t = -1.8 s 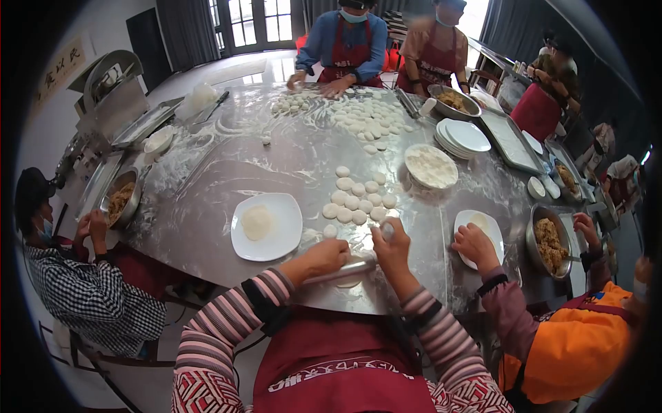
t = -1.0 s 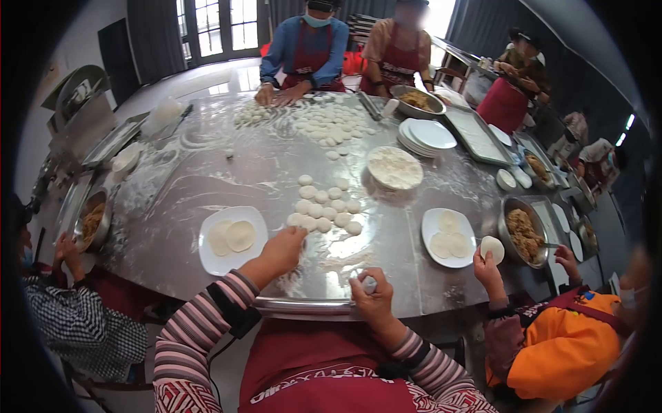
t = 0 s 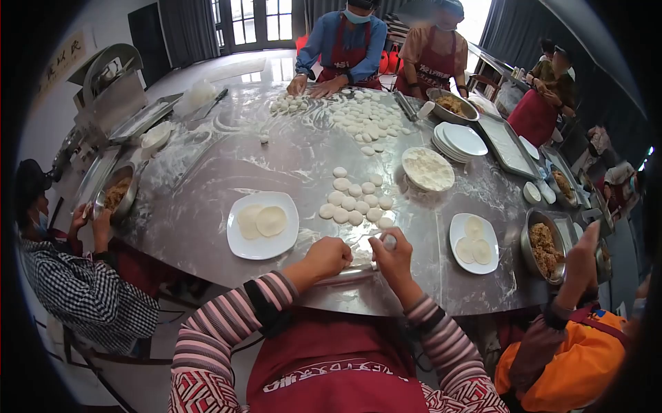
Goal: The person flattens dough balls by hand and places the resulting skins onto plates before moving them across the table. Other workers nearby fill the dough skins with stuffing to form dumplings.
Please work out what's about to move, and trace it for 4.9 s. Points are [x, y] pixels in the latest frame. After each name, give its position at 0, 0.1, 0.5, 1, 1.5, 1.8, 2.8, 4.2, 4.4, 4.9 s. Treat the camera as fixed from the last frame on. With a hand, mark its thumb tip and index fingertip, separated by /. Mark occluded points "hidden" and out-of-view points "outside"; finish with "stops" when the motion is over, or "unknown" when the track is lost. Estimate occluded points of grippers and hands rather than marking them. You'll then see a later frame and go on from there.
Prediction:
metal rolling pin with handle: [343, 275] [339, 287] [338, 287] [334, 296] [334, 292] [337, 288] [335, 293] [333, 301] [338, 271] [339, 277]
white dough piece: [346, 262] [343, 271] [347, 272] [347, 274] [347, 275] [347, 271] [353, 275] [351, 270] [359, 254] [351, 264]
left hand: [348, 264]/[348, 260] [343, 262]/[343, 258] [348, 267]/[346, 264] [342, 272]/[343, 267] [342, 274]/[341, 272] [350, 266]/[345, 263] [350, 266]/[345, 263] [346, 265]/[344, 262] [351, 260]/[348, 257] [346, 263]/[342, 261]
right hand: [371, 242]/[381, 243] [376, 258]/[387, 259] [375, 259]/[387, 258] [377, 271]/[389, 272] [376, 264]/[387, 265] [377, 260]/[388, 261] [377, 266]/[389, 266] [379, 281]/[389, 281] [369, 231]/[380, 232] [373, 241]/[384, 240]

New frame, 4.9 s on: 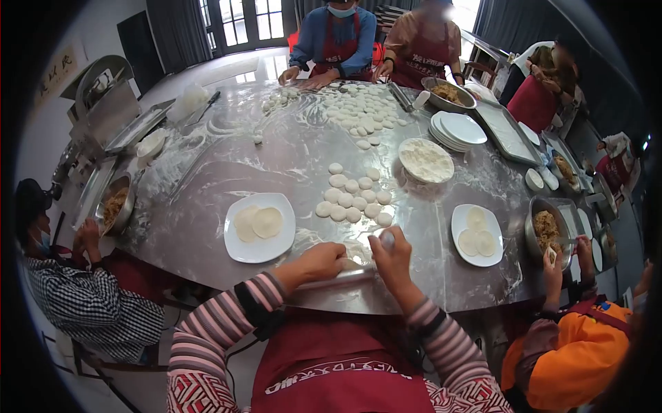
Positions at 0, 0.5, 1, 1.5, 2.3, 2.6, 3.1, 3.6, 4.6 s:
metal rolling pin with handle: [337, 277] [335, 277] [332, 292] [337, 278] [331, 281] [323, 288] [338, 291] stops
white dough piece: [349, 263] [348, 262] [343, 269] [356, 254] [330, 252] [267, 226] [261, 223] stops
left hand: [344, 262]/[340, 260] [344, 261]/[340, 258] [339, 261]/[336, 255] [360, 246]/[360, 244] [333, 235]/[335, 240] [272, 210]/[267, 201] [384, 231]/[396, 213] [339, 190]/[329, 170] [368, 257]/[373, 245]
right hand: [371, 238]/[382, 237] [372, 243]/[383, 243] [376, 263]/[387, 265] [369, 254]/[370, 240] [370, 254]/[372, 247] [371, 269]/[377, 255] [376, 270]/[385, 257] stops

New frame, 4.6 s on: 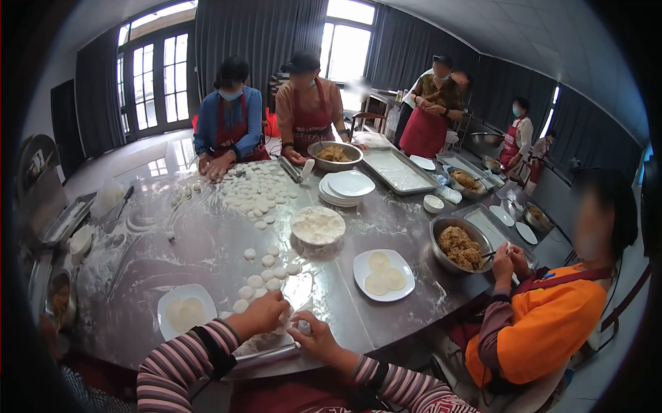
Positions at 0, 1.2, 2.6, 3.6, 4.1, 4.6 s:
white dough piece: [277, 326] [261, 338] [265, 340] [267, 344] stops
left hand: [284, 323]/[285, 312] [264, 336]/[260, 335] [261, 338]/[258, 335] [256, 339]/[253, 339] [262, 341]/[262, 338] [259, 338]/[260, 335]
right hand: [291, 331]/[294, 318] [280, 312]/[288, 307] [286, 318]/[295, 312] [294, 334]/[302, 328] [296, 341]/[305, 333] [295, 340]/[304, 333]

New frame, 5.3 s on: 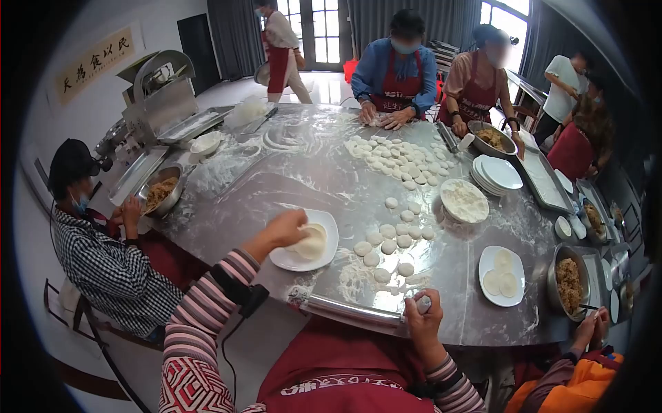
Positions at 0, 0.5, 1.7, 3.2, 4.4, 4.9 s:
metal rolling pin with handle: [355, 314] [365, 318] [372, 295] [363, 310] [371, 291] [370, 291]
white dough piece: [382, 276] [388, 265] [377, 283] [376, 295] [379, 285] [374, 285]
left hand: [307, 234]/[304, 226] [388, 274]/[384, 266] [378, 284]/[376, 280] [377, 284]/[372, 282] [379, 283]/[377, 281] [372, 286]/[371, 283]
right hand: [407, 301]/[418, 296] [406, 305]/[417, 303] [406, 265]/[417, 262] [411, 290]/[421, 290] [406, 263]/[416, 261] [405, 258]/[416, 258]

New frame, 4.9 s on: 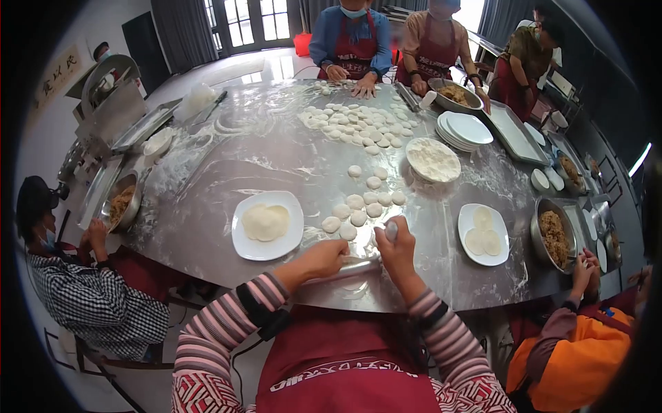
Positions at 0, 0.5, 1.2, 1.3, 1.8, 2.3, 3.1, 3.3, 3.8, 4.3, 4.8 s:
metal rolling pin with handle: [345, 271] [331, 297] [337, 287] [339, 280] [347, 277] [349, 279] [346, 274] [343, 290] [343, 288] [341, 298] [343, 300]
white dough piece: [350, 262] [304, 238] [271, 219] stops
white dough piece: [331, 224] [331, 224] [348, 265] [353, 264] [355, 267] [357, 270] [351, 264] [351, 274] [355, 272] [351, 273] [355, 270]
left hand: [347, 264]/[346, 261] [296, 233]/[292, 229] [348, 259]/[344, 254] [352, 260]/[350, 255] [358, 262]/[356, 261] [358, 265]/[355, 262] [351, 264]/[349, 260] [346, 267]/[345, 262] [351, 264]/[348, 261] [347, 265]/[344, 262] [350, 259]/[346, 256]
right hand: [378, 229]/[389, 227] [390, 276]/[398, 271] [386, 260]/[396, 255] [381, 244]/[392, 242] [382, 240]/[391, 238] [382, 249]/[393, 246] [380, 238]/[391, 235] [387, 264]/[398, 260] [385, 262]/[397, 256] [389, 268]/[399, 267] [390, 271]/[399, 270]

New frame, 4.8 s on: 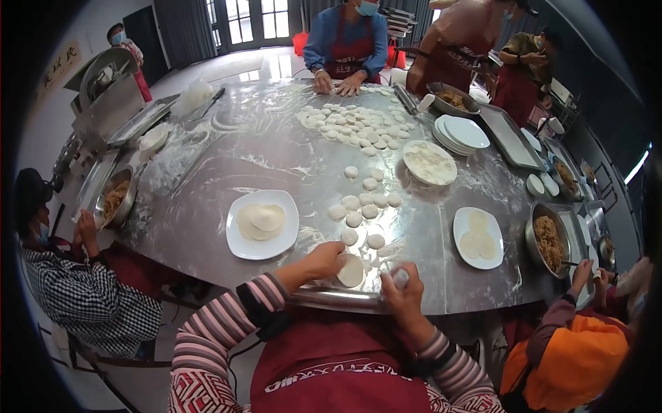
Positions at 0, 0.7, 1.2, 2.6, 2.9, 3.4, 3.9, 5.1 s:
metal rolling pin with handle: [337, 300] [342, 277] [330, 299] [338, 280] [336, 289] [335, 294] [339, 296] [343, 289]
white dough piece: [350, 271] [349, 265] [326, 266] [261, 221] stops
white dough piece: [375, 242] [375, 242] [375, 242] [344, 269] [342, 272] [341, 277] [342, 277] [347, 270]
left hand: [345, 260]/[340, 256] [342, 262]/[337, 261] [325, 259]/[318, 256] [341, 263]/[341, 260] [342, 264]/[341, 261] [339, 266]/[337, 264] [341, 270]/[340, 267] [345, 267]/[344, 264]
right hand: [385, 273]/[394, 272] [377, 242]/[388, 239] [382, 281]/[394, 277] [380, 245]/[388, 245] [380, 261]/[391, 259] [382, 265]/[392, 264] [386, 266]/[394, 263] [384, 257]/[391, 255]

